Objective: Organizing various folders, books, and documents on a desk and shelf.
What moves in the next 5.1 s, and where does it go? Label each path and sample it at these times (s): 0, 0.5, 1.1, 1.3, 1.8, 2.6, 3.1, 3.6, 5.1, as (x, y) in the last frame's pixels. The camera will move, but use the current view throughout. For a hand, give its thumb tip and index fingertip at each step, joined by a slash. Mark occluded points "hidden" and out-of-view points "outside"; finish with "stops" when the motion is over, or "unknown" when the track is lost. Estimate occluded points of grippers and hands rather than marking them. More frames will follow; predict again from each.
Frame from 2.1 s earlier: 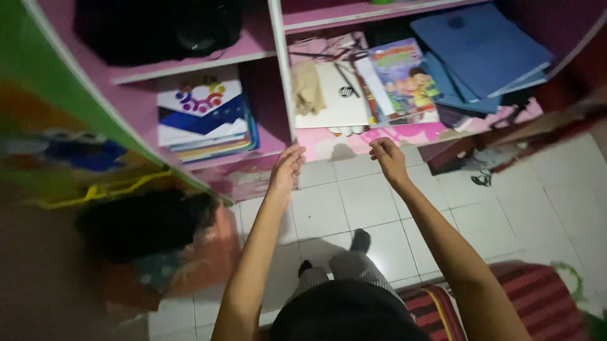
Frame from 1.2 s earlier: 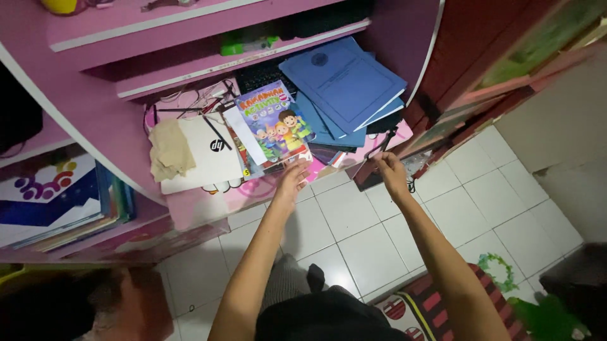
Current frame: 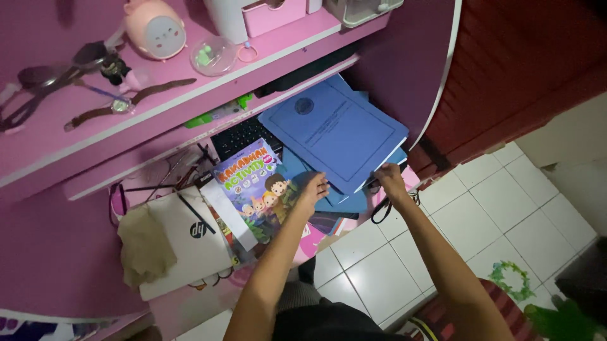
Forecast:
periwinkle folder with emblem and printed title: (334, 134) (331, 135) (310, 162) (308, 167) (282, 197) outside outside outside (20, 321)
left hand: (324, 171)/(326, 174) (321, 169)/(317, 166) (287, 198)/(286, 189) (280, 205)/(278, 197) (261, 253)/(262, 241) outside outside outside outside
right hand: (377, 172)/(382, 165) (387, 161)/(375, 170) (365, 178)/(360, 177) (361, 193)/(357, 191) (342, 227)/(336, 217) (197, 329)/(188, 314) outside outside (62, 317)/(74, 292)

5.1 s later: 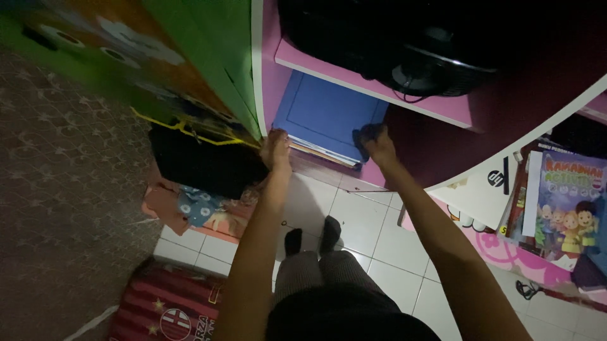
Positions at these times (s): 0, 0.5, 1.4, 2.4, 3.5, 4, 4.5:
left hand: (273, 129)/(283, 129) (287, 136)/(285, 133) (377, 177)/(384, 172) (576, 282)/(577, 278) outside/(605, 241) (595, 242)/(593, 241) (588, 260)/(582, 255)
right hand: (360, 136)/(372, 128) (359, 141)/(382, 125) (456, 214)/(451, 211) outside outside outside outside

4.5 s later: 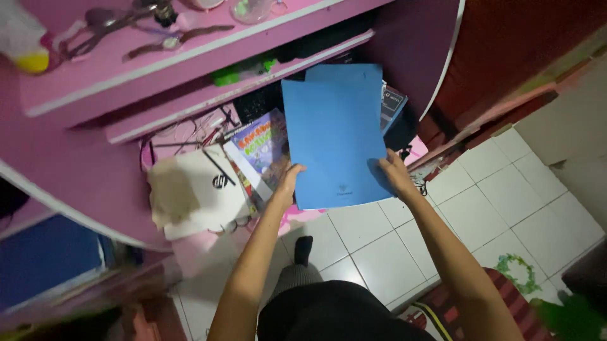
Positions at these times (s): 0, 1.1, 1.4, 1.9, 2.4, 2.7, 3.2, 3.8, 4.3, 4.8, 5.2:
plain blue folder with papers inside: (337, 142) (133, 273) (96, 327) (97, 317) (70, 276) (63, 260) (63, 241) (56, 253) (34, 262) stops
left hand: (303, 166)/(306, 162) outside/(142, 322) outside outside (75, 334)/(82, 318) (65, 312)/(69, 302) (50, 300)/(40, 295) (35, 307)/(27, 299) (40, 299)/(7, 305) (42, 302)/(21, 303) (73, 300)/(69, 289)
right hand: (379, 159)/(376, 152) (228, 254)/(215, 232) (170, 295)/(166, 286) (151, 292)/(151, 285) (129, 255)/(133, 249) (113, 234)/(117, 232) (126, 200)/(128, 194) (119, 212)/(127, 200) (105, 233)/(109, 211) (115, 231)/(115, 220) (142, 243)/(138, 234)

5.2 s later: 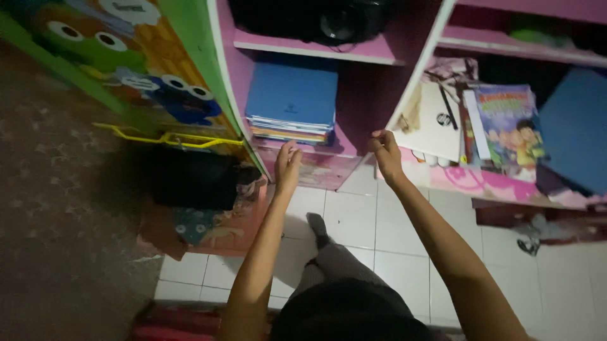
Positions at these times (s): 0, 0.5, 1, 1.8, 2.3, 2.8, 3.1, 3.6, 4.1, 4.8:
plain blue folder with diamond logo: (575, 131) (575, 131) (575, 131) (575, 131) (572, 146) (570, 146) (565, 148) (589, 142) (593, 157) (601, 184)
left hand: (300, 150)/(295, 141) (349, 167)/(348, 157) (459, 183)/(460, 175) (519, 174)/(523, 169) (526, 143)/(517, 130) (519, 136)/(512, 126) (510, 132)/(510, 124) (527, 137)/(515, 134) (550, 156)/(545, 149) (571, 174)/(571, 158)
right hand: (373, 141)/(373, 132) (442, 174)/(442, 170) (564, 215)/(562, 213) (598, 213)/(594, 212) (581, 198)/(587, 196) (600, 191)/(599, 193) (598, 193)/(593, 195) outside outside outside

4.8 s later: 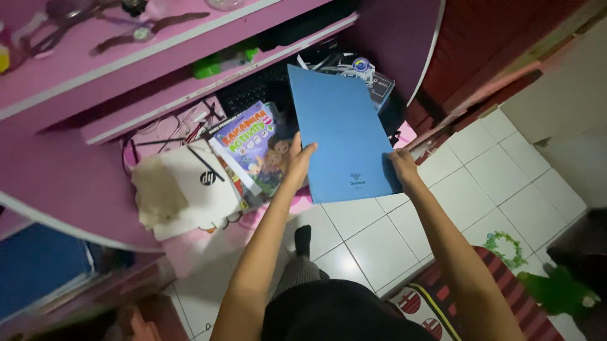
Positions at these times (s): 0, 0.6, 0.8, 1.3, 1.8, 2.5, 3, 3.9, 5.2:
plain blue folder with diamond logo: (343, 135) (313, 166) (280, 180) (109, 297) outside (64, 293) (50, 263) (7, 270) (20, 283)
left hand: (316, 144)/(312, 128) (281, 196)/(265, 183) (250, 227)/(242, 206) outside outside (46, 337)/(38, 323) (24, 319)/(26, 308) outside (39, 317)/(57, 295)
right hand: (388, 153)/(389, 153) (371, 179)/(371, 181) (347, 187)/(348, 188) (219, 269)/(226, 268) outside (122, 258)/(131, 252) (117, 229)/(120, 224) (88, 232)/(87, 216) (90, 276)/(87, 273)

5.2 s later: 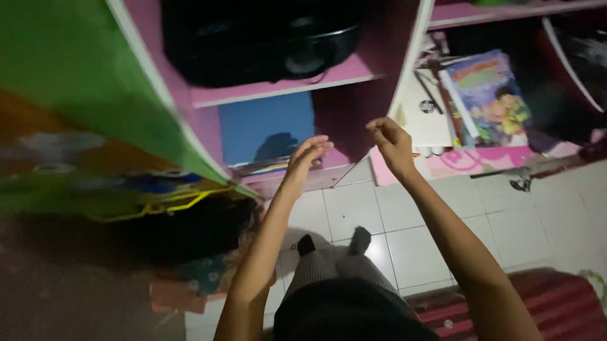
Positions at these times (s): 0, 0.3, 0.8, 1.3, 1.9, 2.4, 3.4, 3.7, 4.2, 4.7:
black folder with red and white stripe: (564, 76) (564, 76) (564, 76) (564, 76) (555, 97) (570, 95) (601, 127) (579, 128) (445, 135) (328, 178)
left hand: (319, 148)/(325, 139) (389, 151)/(395, 144) (485, 155)/(492, 150) (517, 130)/(521, 126) (497, 98)/(489, 99) (504, 98)/(491, 103) (531, 127)/(504, 118) (519, 143)/(510, 132) (408, 203)/(392, 180) (301, 220)/(291, 210)
right hand: (373, 130)/(367, 128) (469, 143)/(464, 141) (580, 174)/(573, 172) (602, 155)/(596, 154) (568, 134)/(575, 135) (598, 119)/(597, 123) outside outside/(603, 151) (501, 151)/(499, 138) (376, 187)/(378, 175)

